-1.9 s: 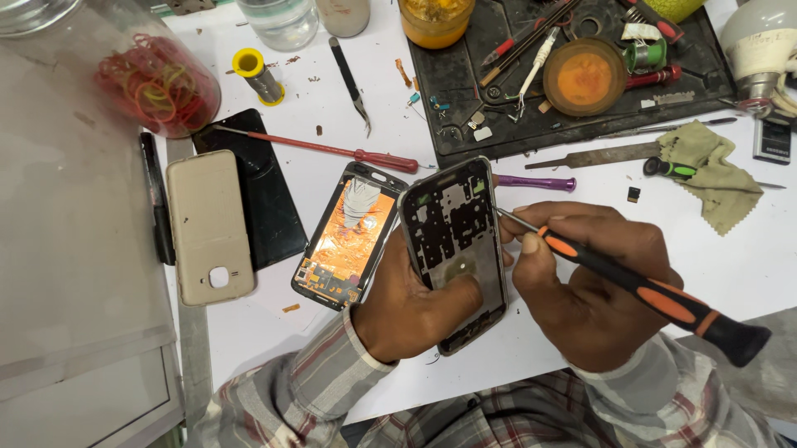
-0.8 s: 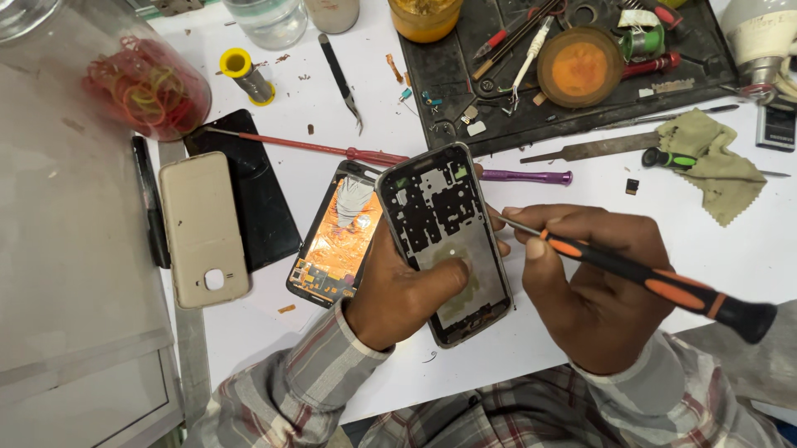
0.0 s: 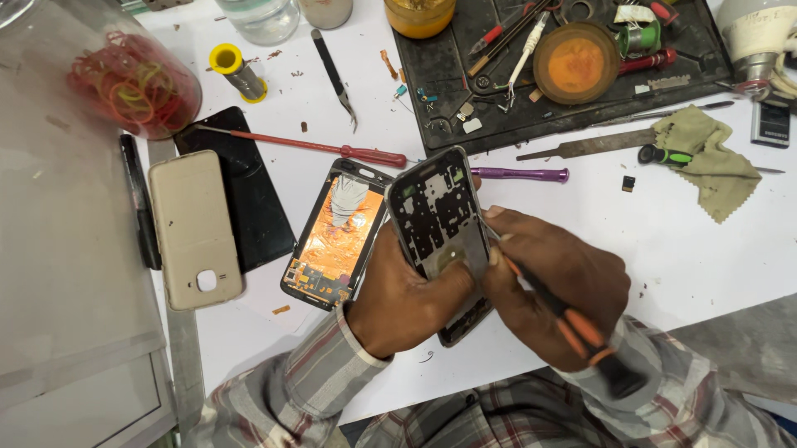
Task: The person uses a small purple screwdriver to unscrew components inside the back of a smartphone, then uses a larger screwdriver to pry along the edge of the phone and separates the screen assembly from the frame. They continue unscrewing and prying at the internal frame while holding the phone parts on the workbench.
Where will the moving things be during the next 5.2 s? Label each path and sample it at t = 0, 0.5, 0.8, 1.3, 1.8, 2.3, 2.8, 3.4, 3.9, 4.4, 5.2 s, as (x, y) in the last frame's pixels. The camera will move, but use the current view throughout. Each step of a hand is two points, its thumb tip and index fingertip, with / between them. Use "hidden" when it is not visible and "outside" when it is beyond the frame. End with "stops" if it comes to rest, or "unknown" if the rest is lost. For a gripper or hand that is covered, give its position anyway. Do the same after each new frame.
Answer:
opened smartphone frame: (442, 244) (442, 251) (442, 251) (439, 244) (432, 237) (433, 240) (436, 243) (421, 226) (416, 224) (415, 226) (422, 235)
orange and black screwdriver: (549, 302) (606, 189) (601, 187) (615, 214) (604, 272) (565, 308) (593, 198) (635, 254) (614, 295) (603, 325) (584, 235)
left hand: (466, 263)/(469, 195) (458, 276)/(475, 186) (463, 266)/(477, 183) (454, 264)/(472, 177) (444, 267)/(463, 169) (448, 273)/(462, 184) (454, 255)/(469, 181) (432, 230)/(450, 155) (418, 220)/(450, 153) (421, 222)/(449, 154) (427, 220)/(467, 166)
right hand: (493, 257)/(513, 237) (547, 209)/(546, 191) (548, 209)/(541, 191) (547, 222)/(555, 202) (527, 259)/(548, 239) (503, 272)/(518, 253) (542, 220)/(537, 207) (556, 254)/(567, 236) (535, 289)/(548, 271) (523, 297)/(541, 275) (531, 260)/(523, 248)

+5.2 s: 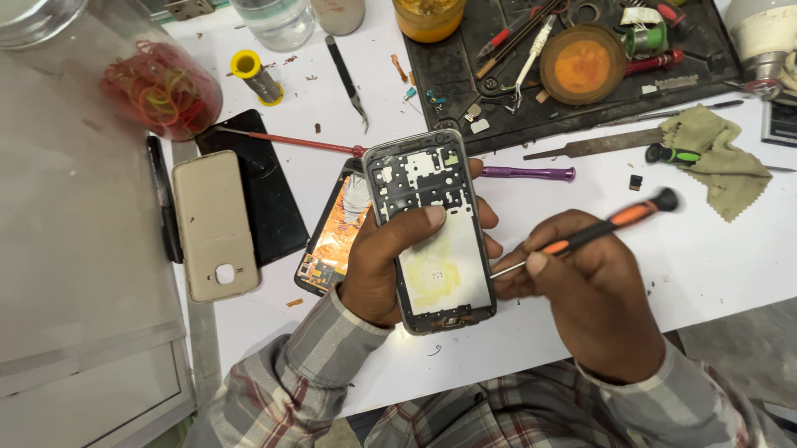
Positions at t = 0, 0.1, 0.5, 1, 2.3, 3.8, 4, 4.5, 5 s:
opened smartphone frame: (430, 231) (430, 232) (441, 237) (450, 250) (465, 210) (439, 225) stops
orange and black screwdriver: (590, 233) (573, 231) (623, 281) (705, 246) (680, 215) (588, 287) (585, 288) (582, 288) (573, 297)
left hand: (434, 216)/(474, 165) (432, 217)/(473, 166) (443, 247)/(481, 169) (441, 278)/(496, 181) (403, 164)/(444, 151) (433, 205)/(480, 193) (428, 209)/(480, 176) (440, 232)/(484, 180) (436, 230)/(478, 180)
right hand: (538, 257)/(530, 245) (540, 257)/(522, 250) (556, 282)/(558, 266) (619, 240)/(626, 230) (616, 199)/(619, 187) (527, 262)/(530, 236) (519, 260)/(526, 232) (517, 253)/(526, 230) (513, 260)/(523, 240)

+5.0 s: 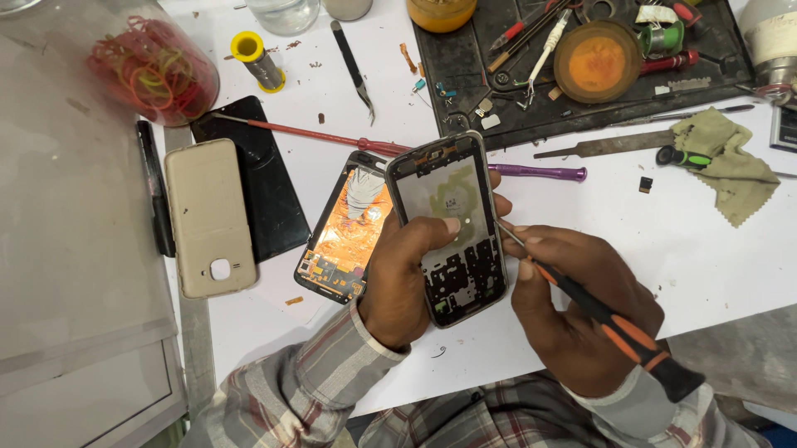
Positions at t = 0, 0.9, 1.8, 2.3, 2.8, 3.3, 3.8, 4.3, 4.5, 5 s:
opened smartphone frame: (447, 229) (448, 238) (450, 248) (457, 250) (468, 259) (468, 259) (470, 256) (472, 265) (480, 270) (497, 288)
orange and black screwdriver: (587, 301) (619, 236) (567, 294) (625, 239) (675, 268) (636, 271) (598, 276) (675, 188) (730, 197) (703, 210)
left hand: (446, 229)/(489, 178) (437, 217)/(488, 193) (451, 242)/(482, 209) (454, 252)/(491, 196) (472, 279)/(520, 214) (475, 282)/(516, 222) (501, 273)/(506, 267) (479, 265)/(523, 224) (468, 231)/(531, 222) (452, 217)/(548, 247)
right hand: (523, 261)/(536, 242) (548, 240)/(543, 226) (504, 270)/(509, 246) (555, 243)/(542, 231) (596, 240)/(607, 216) (551, 238)/(578, 221) (523, 224)/(547, 208) (601, 191)/(592, 186) (669, 189)/(632, 183) (607, 217)/(614, 193)

